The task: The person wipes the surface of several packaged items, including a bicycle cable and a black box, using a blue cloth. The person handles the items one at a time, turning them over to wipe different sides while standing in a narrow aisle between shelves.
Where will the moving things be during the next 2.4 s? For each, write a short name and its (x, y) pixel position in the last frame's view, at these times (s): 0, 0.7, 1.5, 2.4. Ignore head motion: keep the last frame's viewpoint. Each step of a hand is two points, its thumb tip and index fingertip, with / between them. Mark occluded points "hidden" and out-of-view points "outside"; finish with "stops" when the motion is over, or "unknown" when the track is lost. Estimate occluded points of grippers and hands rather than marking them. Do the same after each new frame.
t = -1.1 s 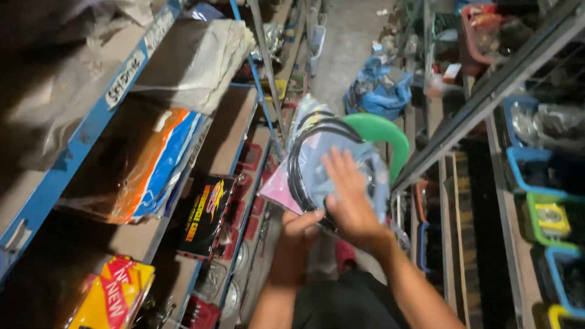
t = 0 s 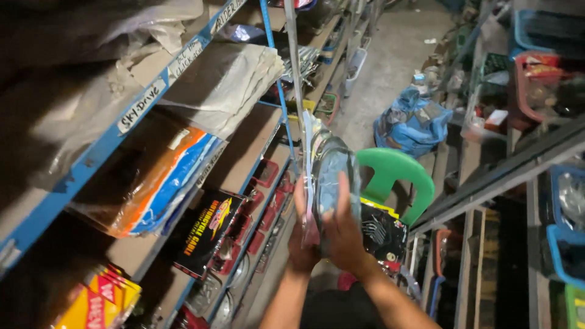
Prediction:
stack of plastic cable packages: (320, 174) (290, 228) (333, 219) (303, 182)
blue cloth: (333, 183) (274, 225) (333, 220) (305, 203)
left hand: (313, 216)/(304, 181) (261, 245)/(259, 201) (320, 245)/(312, 193) (307, 259)/(294, 206)
right hand: (325, 215)/(339, 180) (249, 259)/(265, 215) (324, 251)/(322, 213) (301, 226)/(304, 185)

